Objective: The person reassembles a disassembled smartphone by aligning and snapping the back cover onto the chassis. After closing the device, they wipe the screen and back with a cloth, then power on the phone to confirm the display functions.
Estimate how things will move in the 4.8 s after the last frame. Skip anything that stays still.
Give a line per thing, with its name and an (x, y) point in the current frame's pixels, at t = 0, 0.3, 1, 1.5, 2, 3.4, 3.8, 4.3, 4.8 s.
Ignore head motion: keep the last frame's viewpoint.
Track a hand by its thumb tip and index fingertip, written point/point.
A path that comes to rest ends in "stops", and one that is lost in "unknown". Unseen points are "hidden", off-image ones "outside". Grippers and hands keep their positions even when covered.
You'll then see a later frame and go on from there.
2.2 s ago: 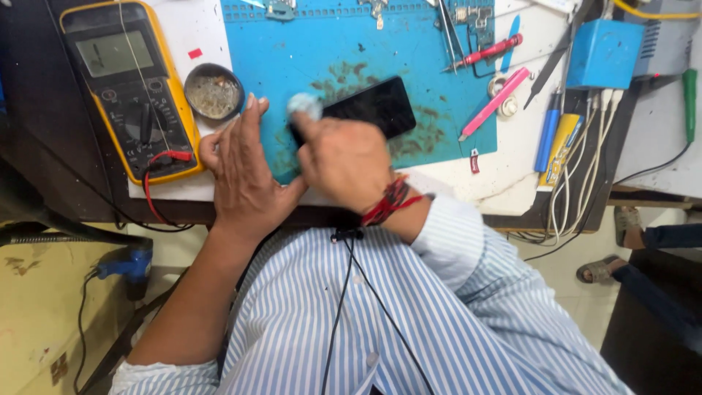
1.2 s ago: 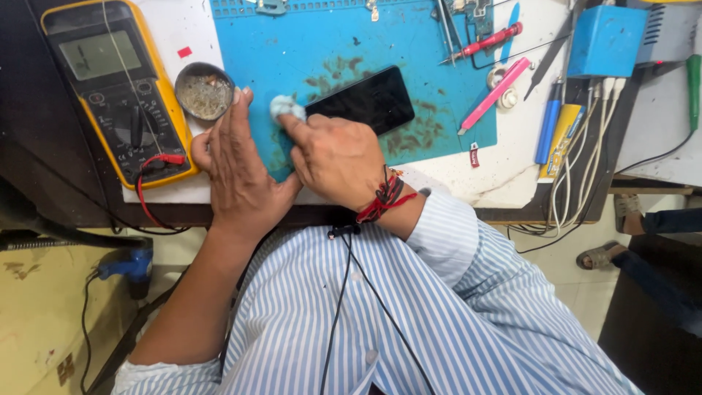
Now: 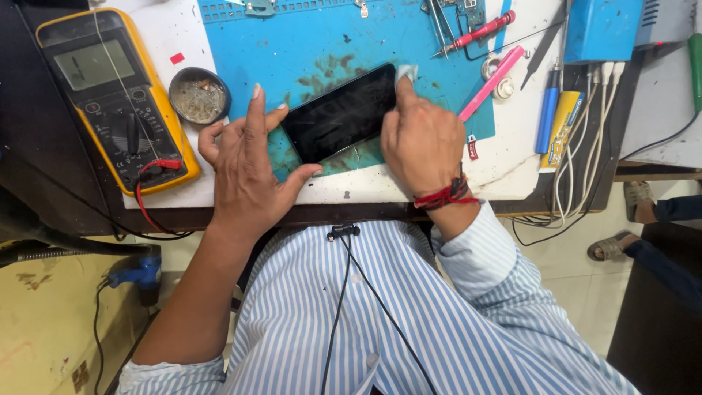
small pale blue cloth wad: (406, 76) (415, 113) (378, 106) (358, 113) (378, 82) (300, 116) (308, 97) (391, 69) (318, 151)
left hand: (323, 173)/(255, 92) (322, 172)/(254, 93) (291, 167)/(256, 92) (276, 159)/(255, 92) (264, 159)/(244, 97) (250, 171)/(231, 119) (256, 175)/(239, 125) (257, 168)/(246, 120) (255, 168)/(244, 120)
right hand: (397, 112)/(399, 78) (396, 149)/(410, 118) (376, 145)/(378, 108) (365, 152)/(359, 114) (370, 124)/(373, 80) (315, 158)/(307, 125) (316, 140)/(305, 96) (384, 108)/(387, 62) (317, 199)/(311, 153)

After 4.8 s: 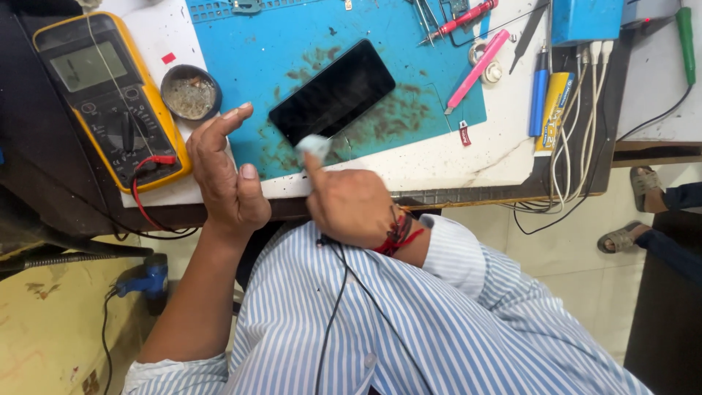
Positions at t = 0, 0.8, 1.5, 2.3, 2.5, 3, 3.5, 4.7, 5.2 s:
yellow rubber band: hidden hidden hidden hidden hidden hidden hidden (330, 74) (352, 87)
left hand: (251, 163)/(237, 117) (314, 151)/(259, 94) (339, 141)/(279, 84) (342, 148)/(275, 93) (344, 149)/(281, 93) (359, 135)/(305, 74) (362, 146)/(345, 67) (314, 83)/(306, 53) (311, 92)/(322, 110)
right hand: (315, 195)/(307, 150) (660, 188)/(647, 184) (540, 57)/(539, 66) (546, 66)/(545, 73) (563, 90)/(563, 96) (584, 122)/(584, 128) outside (338, 64)/(337, 37) (381, 83)/(376, 74)

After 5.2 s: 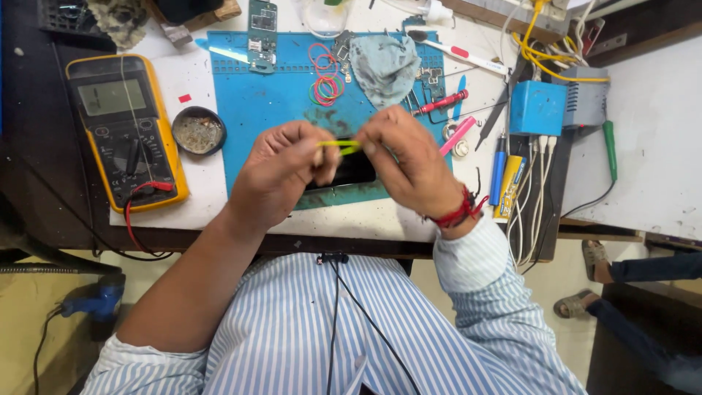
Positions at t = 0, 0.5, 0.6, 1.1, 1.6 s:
black smartphone: (324, 167) (324, 167) (324, 167) (321, 169) (317, 138)
yellow rubber band: (340, 145) (446, 181) (445, 181) (369, 172) (356, 143)
left hand: (304, 144)/(312, 160) (376, 186)/(364, 136) (361, 190)/(346, 121) (355, 201)/(369, 148) (345, 155)/(335, 91)
right hand: (365, 145)/(361, 137) (405, 189)/(451, 124) (406, 186)/(451, 129) (351, 178)/(345, 168) (381, 203)/(375, 213)

